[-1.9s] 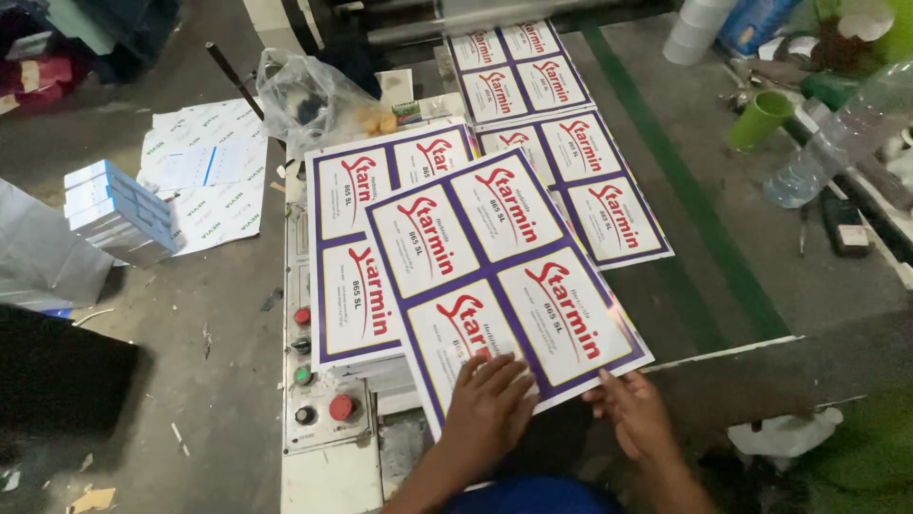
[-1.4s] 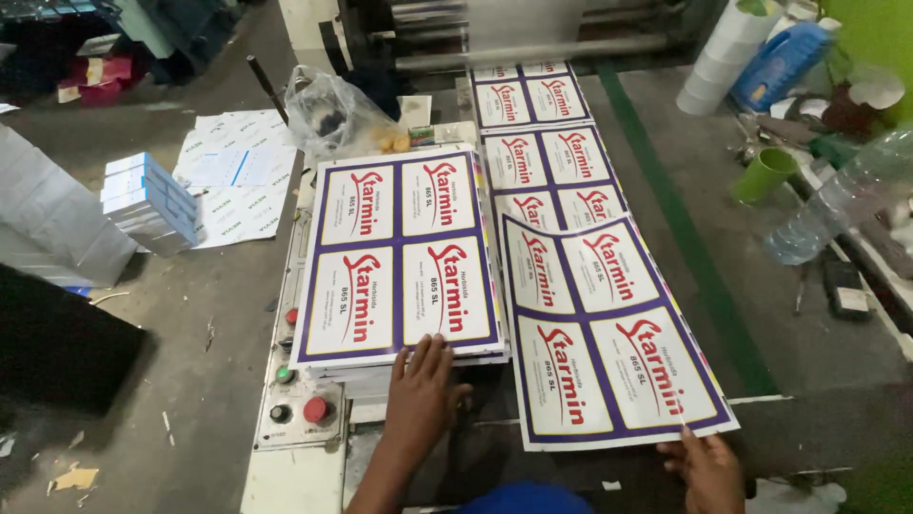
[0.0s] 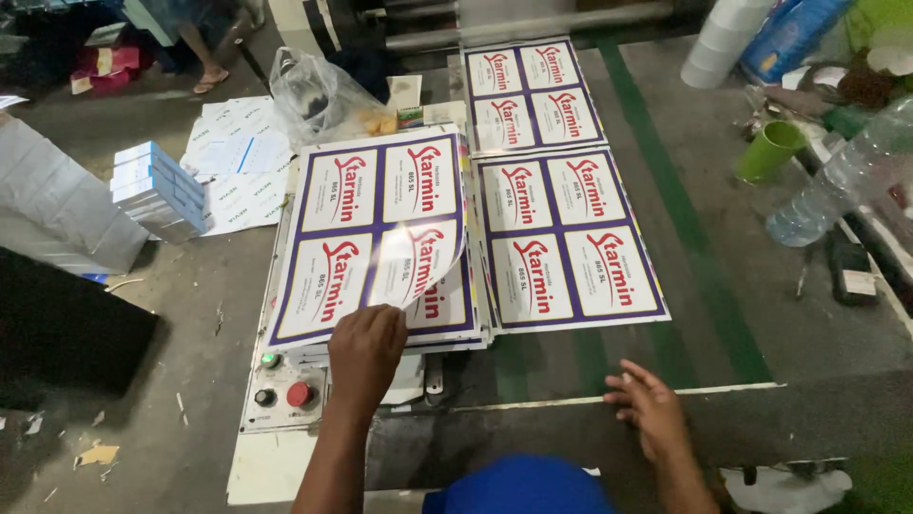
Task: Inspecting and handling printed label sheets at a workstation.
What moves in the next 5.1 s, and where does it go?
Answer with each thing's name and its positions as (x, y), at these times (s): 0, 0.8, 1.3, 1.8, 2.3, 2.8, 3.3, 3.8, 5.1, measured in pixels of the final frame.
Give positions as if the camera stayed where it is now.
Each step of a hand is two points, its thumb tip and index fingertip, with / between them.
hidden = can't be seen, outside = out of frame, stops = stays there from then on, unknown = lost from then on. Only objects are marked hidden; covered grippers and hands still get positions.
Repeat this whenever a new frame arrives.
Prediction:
Starmin label sheet: (374, 240) (518, 277) (611, 312) (576, 274) (518, 58) stops
Starmin label sheet: hidden (364, 232) (378, 237) (375, 237) (436, 270) (533, 287) (617, 315) (583, 295) (527, 78)
Starmin label sheet: hidden hidden hidden hidden (353, 225) (353, 225) (406, 222) (417, 224) (569, 288)
left hand: (401, 318)/(397, 316) (465, 346)/(466, 333) (416, 339)/(411, 332) (395, 306)/(387, 307) (506, 372)/(501, 364) (455, 344)/(448, 323) (413, 318)/(409, 315) (428, 323)/(424, 325) (432, 342)/(420, 309)
right hand: (627, 376)/(625, 363) (604, 369)/(598, 366) (697, 408)/(693, 402) (643, 358)/(640, 357) (571, 374)/(564, 355) (628, 373)/(625, 371) (697, 417)/(696, 408) (659, 385)/(656, 380) (665, 380)/(660, 375)

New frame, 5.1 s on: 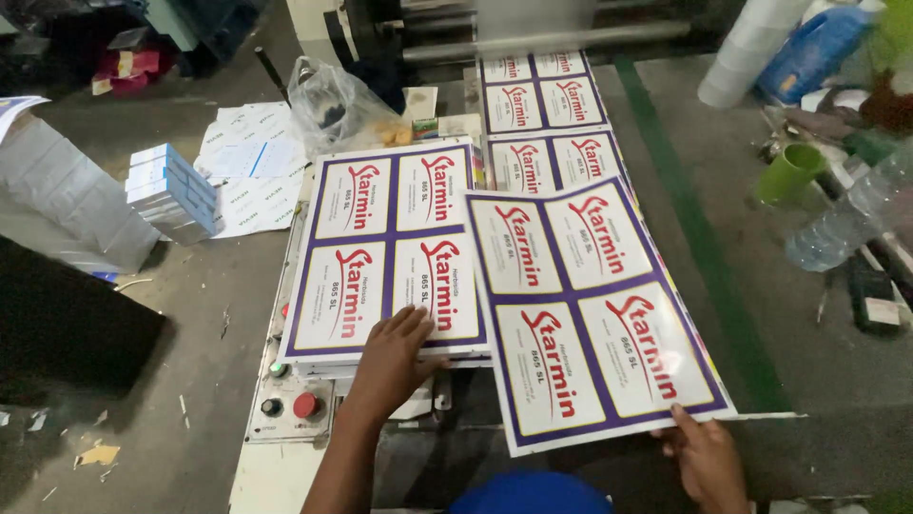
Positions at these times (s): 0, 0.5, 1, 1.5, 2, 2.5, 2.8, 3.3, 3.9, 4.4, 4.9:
Starmin label sheet: (585, 311) (631, 343) (599, 312) (545, 105) stops
Starmin label sheet: (388, 246) (395, 251) (415, 259) (454, 283) (527, 315) (616, 338) (620, 343) (594, 304) (545, 104) stops
Starmin label sheet: hidden hidden hidden (382, 243) (382, 243) (412, 247) (420, 242) (430, 257) (478, 300) (557, 313) (622, 340)
Starmin label sheet: hidden hidden hidden hidden hidden hidden hidden hidden (345, 245) (385, 250) (392, 250)
left hand: (442, 357)/(432, 323) (418, 329)/(415, 324) (434, 342)/(429, 340) (499, 389)/(495, 383) (506, 385)/(503, 366) (436, 359)/(431, 337) (420, 327)/(414, 325) (441, 340)/(436, 340) (556, 421)/(549, 409) (463, 357)/(455, 325) (431, 336)/(427, 330)
right hand: (675, 407)/(670, 401) (710, 455)/(706, 448) (669, 411)/(665, 407) (632, 402)/(628, 390) (614, 406)/(609, 405) (705, 445)/(701, 437) (705, 457)/(702, 450) (660, 396)/(658, 393) (579, 420)/(569, 405) (651, 418)/(645, 409) (706, 456)/(700, 448)

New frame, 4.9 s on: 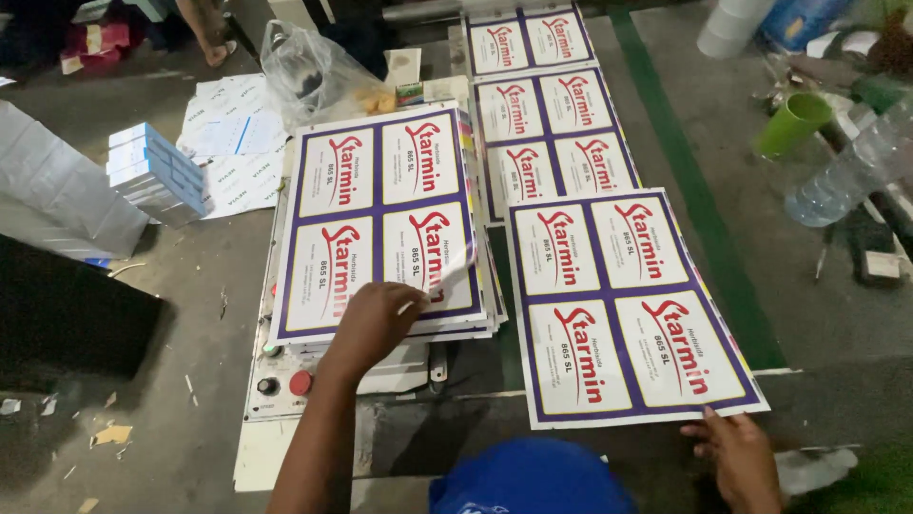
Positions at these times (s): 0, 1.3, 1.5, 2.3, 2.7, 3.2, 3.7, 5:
Starmin label sheet: (622, 304) (538, 55) stops
Starmin label sheet: (378, 221) (448, 275) (458, 281) (615, 311) (608, 296) (532, 34) stops
Starmin label sheet: hidden (317, 223) (317, 223) (377, 226) (381, 219) (371, 228) (475, 269) (593, 293)
Starmin label sheet: hidden hidden hidden hidden hidden hidden (338, 219) (386, 231)
left hand: (425, 308)/(421, 302) (546, 381)/(541, 365) (560, 396)/(552, 367) (427, 331)/(421, 306) (419, 316)/(415, 312) (411, 315)/(408, 311) (545, 379)/(536, 365) (415, 309)/(411, 309)
right hand: (707, 412)/(701, 404) (572, 374)/(560, 360) (581, 367)/(573, 366) (711, 412)/(706, 404) (691, 402)/(688, 395) (660, 357)/(664, 348) (571, 358)/(563, 353) (678, 389)/(677, 384)

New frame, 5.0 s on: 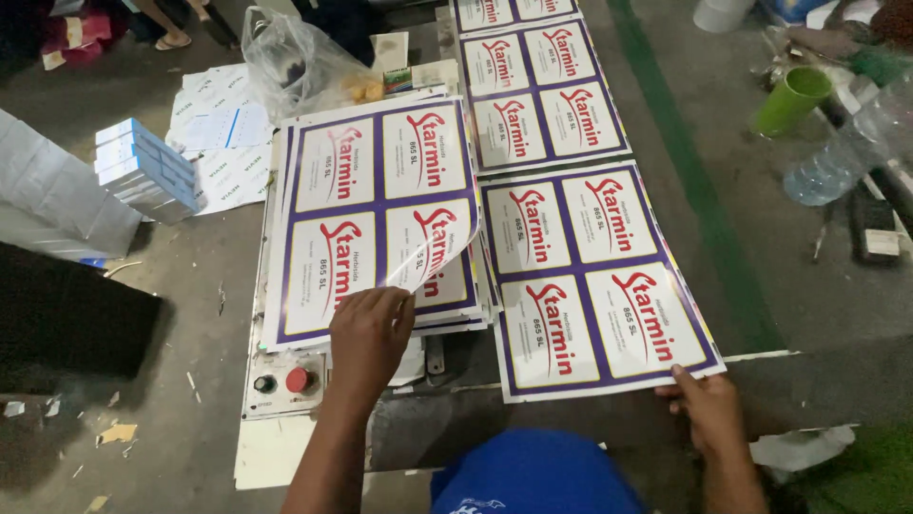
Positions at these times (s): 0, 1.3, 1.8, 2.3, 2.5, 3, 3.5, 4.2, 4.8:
Starmin label sheet: (589, 277) (494, 5) stops
Starmin label sheet: (375, 221) (551, 271) (614, 296) (592, 269) (584, 246) (513, 18) stops
Starmin label sheet: hidden (361, 208) (367, 208) (385, 226) (381, 230) (433, 272) (467, 245) (549, 238) (578, 244)
Starmin label sheet: hidden hidden hidden hidden hidden (310, 210) (310, 210) (357, 202) (358, 212)
left hand: (409, 300)/(405, 300) (438, 324)/(426, 292) (399, 288)/(395, 287) (423, 305)/(418, 303) (425, 309)/(421, 307) (552, 373)/(546, 360) (470, 330)/(460, 301) (440, 328)/(421, 296) (394, 304)/(387, 306)
right hand: (676, 369)/(676, 363) (651, 363)/(645, 361) (697, 398)/(692, 392) (656, 362)/(656, 353) (650, 333)/(647, 334) (574, 359)/(561, 351) (573, 352)/(559, 361) (629, 333)/(623, 324) (638, 338)/(635, 335)

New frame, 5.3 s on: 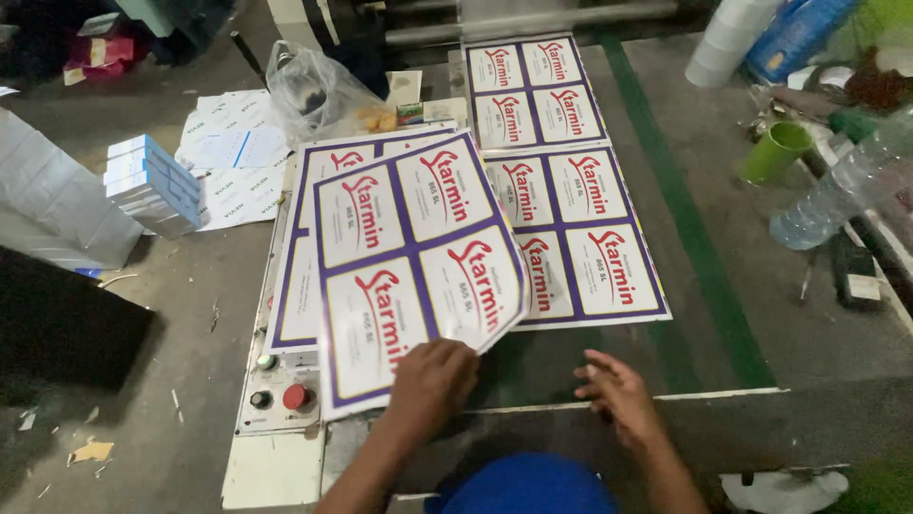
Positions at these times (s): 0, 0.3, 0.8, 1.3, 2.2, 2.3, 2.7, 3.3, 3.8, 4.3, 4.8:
Starmin label sheet: (414, 264) (469, 280) (594, 307) (602, 321) (520, 90) stops
Starmin label sheet: (302, 240) (302, 240) (387, 238) (382, 237) (481, 287) (492, 293) (573, 293) (614, 324) (582, 295) (521, 104) (521, 104)
Starmin label sheet: hidden hidden hidden hidden (341, 237) (341, 237) (381, 237) (378, 237) (397, 252) (433, 275) (517, 301)
left hand: (472, 369)/(469, 361) (547, 402)/(538, 394) (438, 356)/(432, 317) (405, 321)/(402, 319) (551, 408)/(544, 399) (559, 416)/(551, 403) (444, 348)/(438, 314) (416, 317)/(410, 317) (436, 336)/(431, 334) (509, 381)/(507, 376) (491, 365)/(487, 349)
right hand: (591, 368)/(588, 353) (561, 376)/(552, 372) (671, 409)/(667, 399) (676, 434)/(670, 427) (569, 404)/(554, 403) (571, 393)/(564, 384) (655, 398)/(648, 395) (697, 436)/(695, 432) (663, 392)/(661, 385) (612, 395)/(606, 381) (624, 384)/(620, 380)

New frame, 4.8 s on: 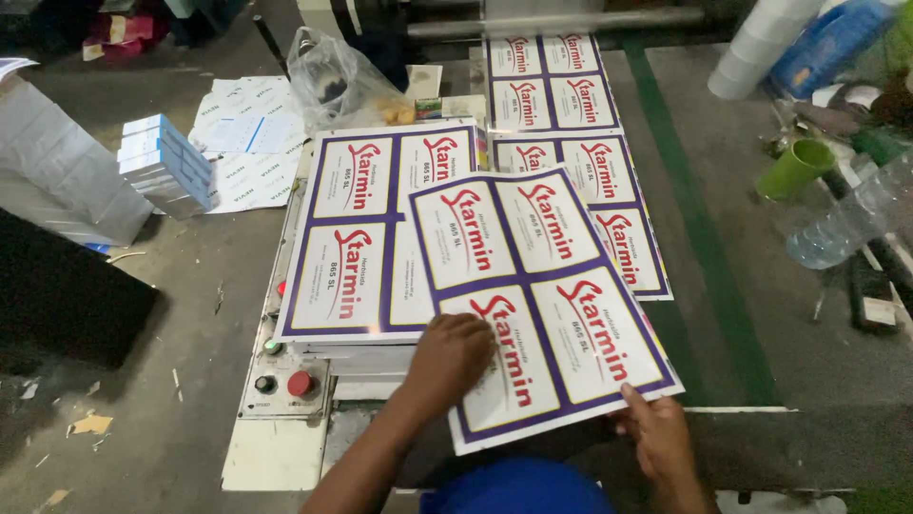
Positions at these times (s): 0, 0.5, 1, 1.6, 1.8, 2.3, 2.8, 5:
Starmin label sheet: (531, 297) (609, 329) (611, 326) (591, 254) stops
Starmin label sheet: (374, 228) (398, 229) (418, 225) (389, 227) (448, 254) (484, 277) (612, 312) (530, 131)
Starmin label sheet: hidden hidden hidden hidden hidden (356, 309) (404, 257) (541, 265)
left hand: (496, 360)/(492, 344) (441, 329)/(438, 314) (430, 300)/(416, 302) (410, 294)/(406, 288) (514, 358)/(512, 345) (542, 391)/(536, 368) (417, 334)/(394, 302) (476, 338)/(466, 311)
right hand: (625, 389)/(621, 385) (693, 432)/(694, 423) (677, 434)/(675, 430) (662, 399)/(657, 388) (593, 389)/(586, 374) (570, 372)/(564, 374) (699, 415)/(697, 411) unknown

